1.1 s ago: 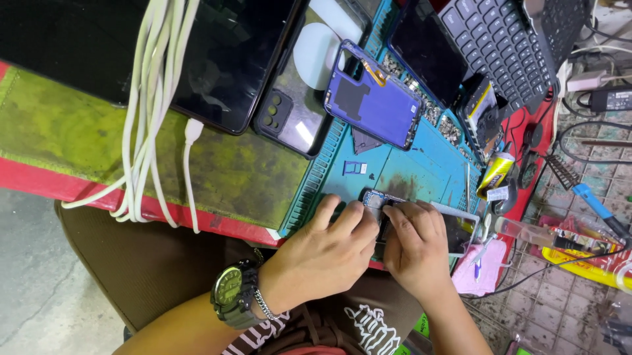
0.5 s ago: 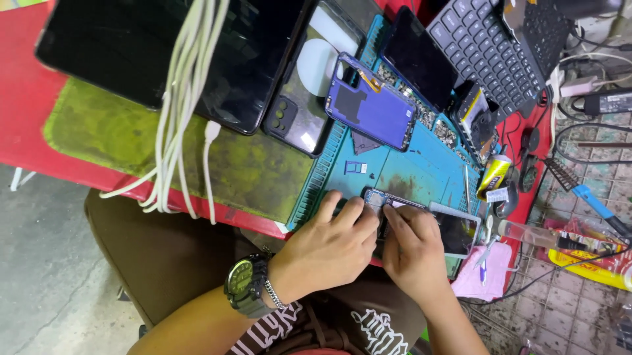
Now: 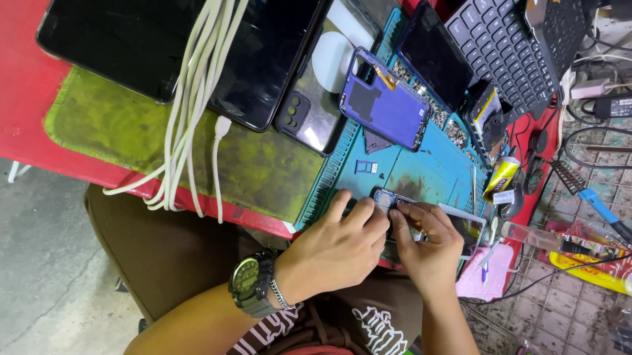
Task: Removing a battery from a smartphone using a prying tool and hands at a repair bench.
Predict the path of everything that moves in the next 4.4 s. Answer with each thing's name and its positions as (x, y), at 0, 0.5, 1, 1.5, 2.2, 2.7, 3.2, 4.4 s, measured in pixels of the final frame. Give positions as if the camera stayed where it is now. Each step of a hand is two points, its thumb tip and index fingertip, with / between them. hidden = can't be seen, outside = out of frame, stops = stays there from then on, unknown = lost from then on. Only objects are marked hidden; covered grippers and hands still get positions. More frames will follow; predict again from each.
small thin metal prying tool: (412, 226) (406, 228) (411, 232) (410, 231) hidden hidden hidden (450, 304)
left hand: (382, 242)/(380, 221) (382, 239)/(375, 226) (382, 240)/(378, 223) (380, 238)/(379, 222) (383, 237)/(377, 229) (381, 235)/(377, 226) (383, 229)/(385, 210) (404, 250)/(401, 229)
right hand: (394, 214)/(400, 206) (398, 208)/(397, 204) (405, 211)/(403, 207) (403, 211)/(401, 210) (398, 211)/(398, 205) (402, 226)/(395, 205) (386, 224)/(392, 198) (450, 306)/(454, 294)

